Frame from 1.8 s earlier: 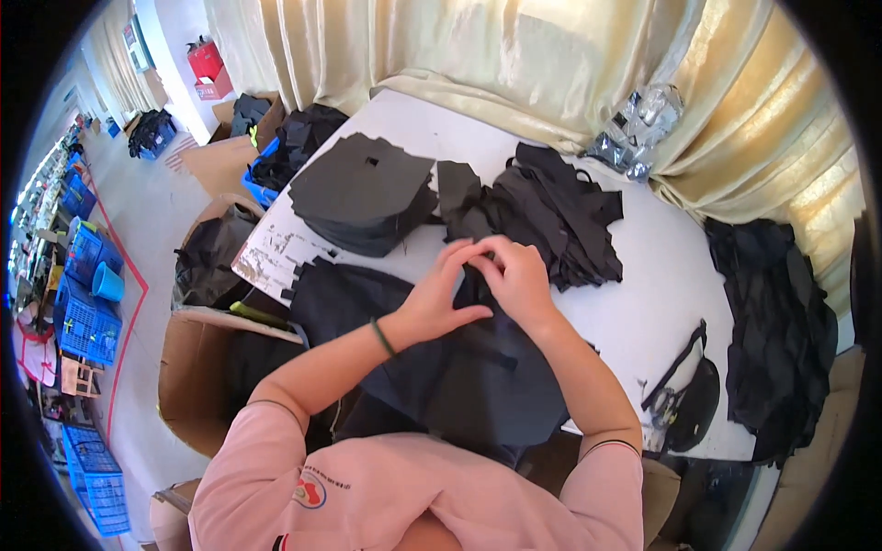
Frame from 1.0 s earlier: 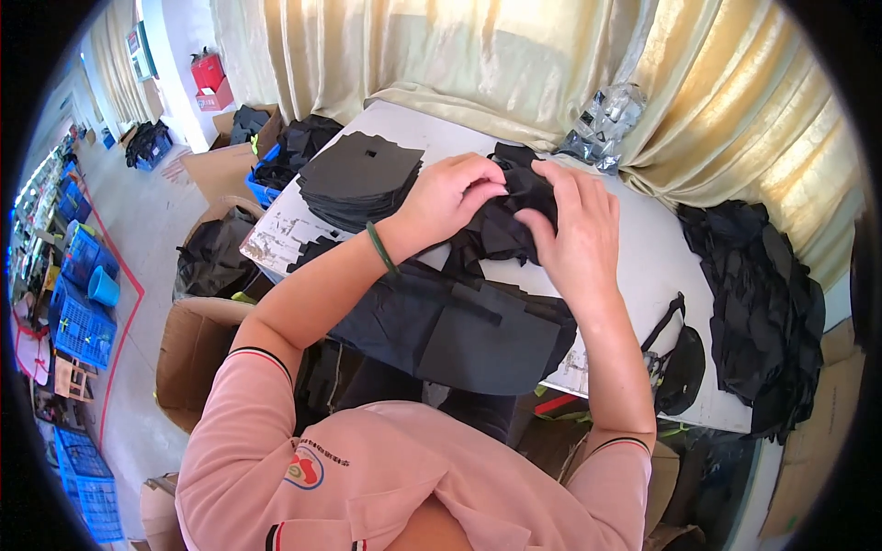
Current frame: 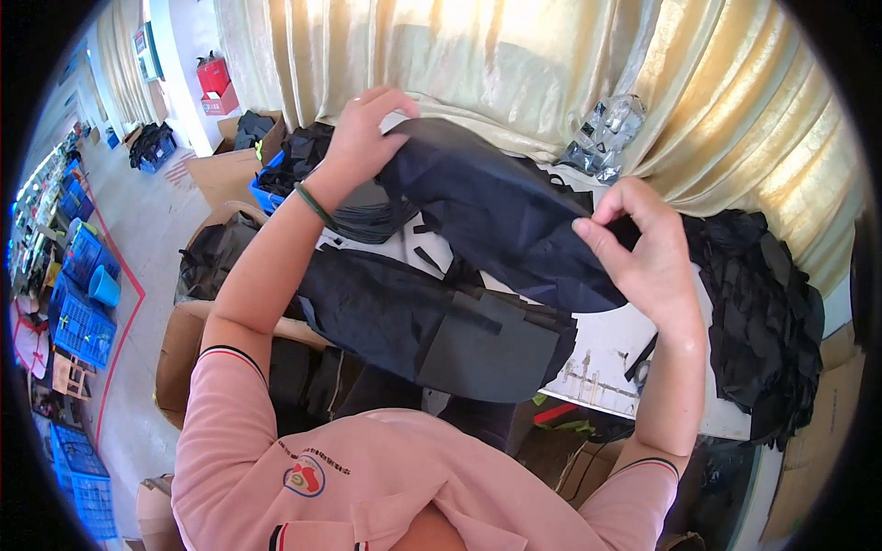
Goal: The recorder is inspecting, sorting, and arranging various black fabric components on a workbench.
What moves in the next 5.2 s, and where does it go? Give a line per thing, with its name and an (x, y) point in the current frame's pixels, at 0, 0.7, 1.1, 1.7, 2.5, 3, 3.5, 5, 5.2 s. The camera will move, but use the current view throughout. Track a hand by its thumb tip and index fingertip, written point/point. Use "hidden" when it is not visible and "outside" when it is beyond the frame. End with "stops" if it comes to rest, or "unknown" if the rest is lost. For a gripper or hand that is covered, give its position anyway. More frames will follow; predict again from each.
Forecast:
black fabric panel with strap: (499, 214) (392, 367) (418, 325) (417, 322) (420, 312) (428, 312) (429, 314) (409, 323) (402, 304)
dark gray slotted pad: (366, 176) (366, 176) (366, 176) (366, 176) (365, 173) (415, 192) (433, 241) (476, 345) (477, 343)
left hand: (398, 135)/(408, 116) (280, 302)/(279, 295) (339, 286)/(317, 276) (317, 244)/(304, 254) (352, 208)/(356, 187) (356, 230)/(365, 216) (351, 269)/(387, 242) (260, 213)/(262, 218) (365, 235)/(363, 216)
right hand: (586, 230)/(611, 228) (526, 403)/(526, 387) (527, 334)/(529, 314) (475, 370)/(470, 319) (428, 276)/(425, 275) (458, 233)/(458, 234) (462, 246)/(465, 248) (507, 325)/(511, 302) (505, 327)/(509, 299)

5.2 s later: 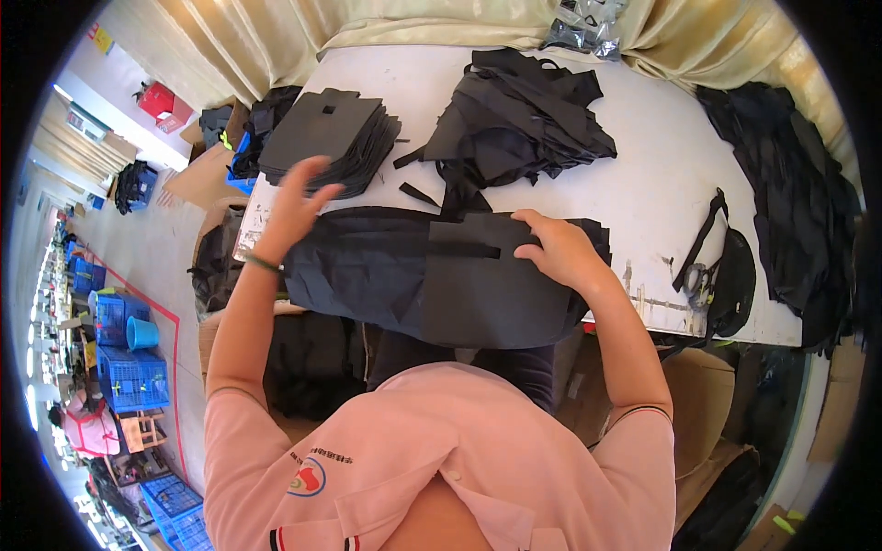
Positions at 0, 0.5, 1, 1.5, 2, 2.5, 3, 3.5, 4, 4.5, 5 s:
black fabric panel with strap: hidden hidden hidden hidden (500, 126) (478, 153) (441, 146) (370, 285) (424, 278) stops
left hand: (334, 195)/(328, 174) (474, 265)/(496, 244) (473, 271)/(503, 252) (478, 331)/(511, 274) (480, 278)/(493, 227) (480, 127)/(457, 115) (384, 144)/(378, 122) (259, 229)/(264, 217) (309, 252)/(295, 253) (302, 218)/(297, 219) (341, 249)/(338, 231)
right hand: (524, 255)/(521, 220) (526, 264)/(517, 217) (523, 264)/(517, 222) (547, 210)/(552, 184) (524, 127)/(530, 121) (509, 110)/(497, 96) (523, 157)/(527, 151) (525, 360)/(520, 341) (540, 261)/(545, 246) (496, 306)/(485, 265) (500, 304)/(490, 263)

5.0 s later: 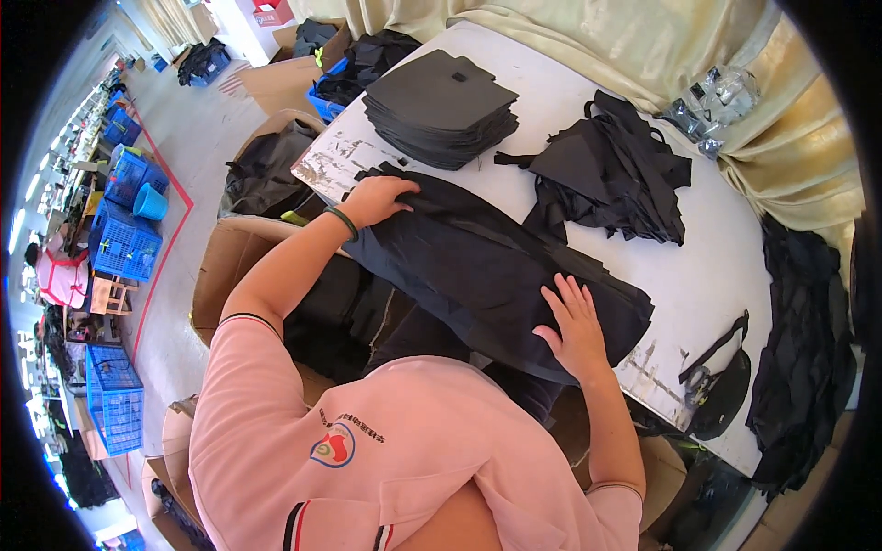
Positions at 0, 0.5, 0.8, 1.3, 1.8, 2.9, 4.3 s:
black fabric panel with strap: (482, 275) (481, 272) (485, 272) (485, 278) (467, 267) (465, 306) (476, 278)
dark gray slotted pad: (440, 91) (440, 91) (440, 91) (440, 91) (441, 93) (508, 231) (542, 308)
left hand: (409, 212)/(414, 194) (389, 169)/(385, 157) (362, 170)/(363, 165) (470, 166)/(483, 144) (445, 133)/(443, 100) (493, 219)/(509, 173) (559, 280)/(573, 264)
right hand: (540, 330)/(550, 290) (538, 331)/(547, 293) (538, 331)/(547, 292) (490, 190)/(496, 145) (509, 202)/(506, 201) (525, 196)/(522, 188) (577, 299)/(587, 250)

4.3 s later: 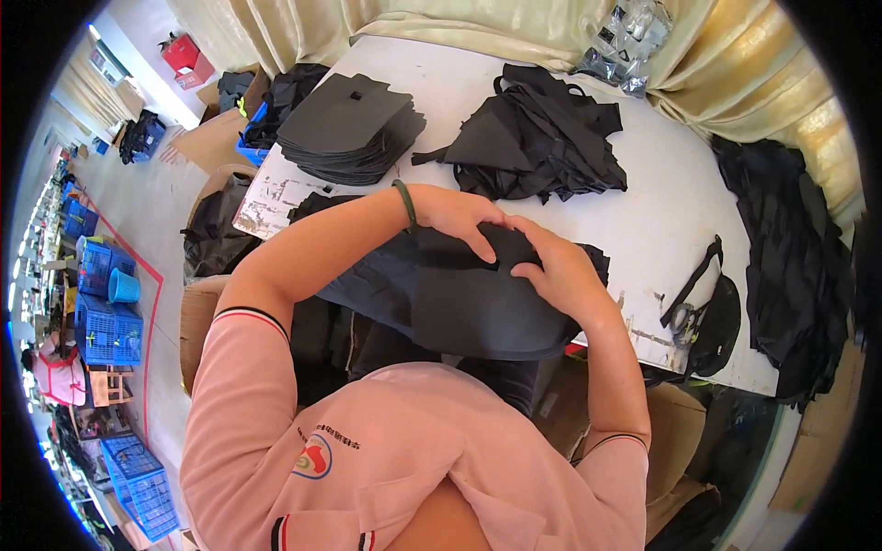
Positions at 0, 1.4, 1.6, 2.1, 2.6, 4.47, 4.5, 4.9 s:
black fabric panel with strap: hidden (503, 166) (484, 155) (466, 179) (479, 181) (490, 274) (483, 280) (394, 323)
left hand: (495, 259)/(509, 241) (485, 310)/(507, 252) (466, 216)/(471, 170) (437, 195)/(446, 187) (463, 192)/(447, 187) (402, 175)/(407, 158) (385, 177)/(387, 159) (270, 221)/(271, 206)
right hand: (519, 273)/(514, 222) (509, 184)/(512, 175) (471, 197)/(467, 187) (495, 182)/(493, 172) (498, 213)/(486, 216) (595, 370)/(577, 339) (594, 372)/(578, 341) (549, 396)/(534, 371)

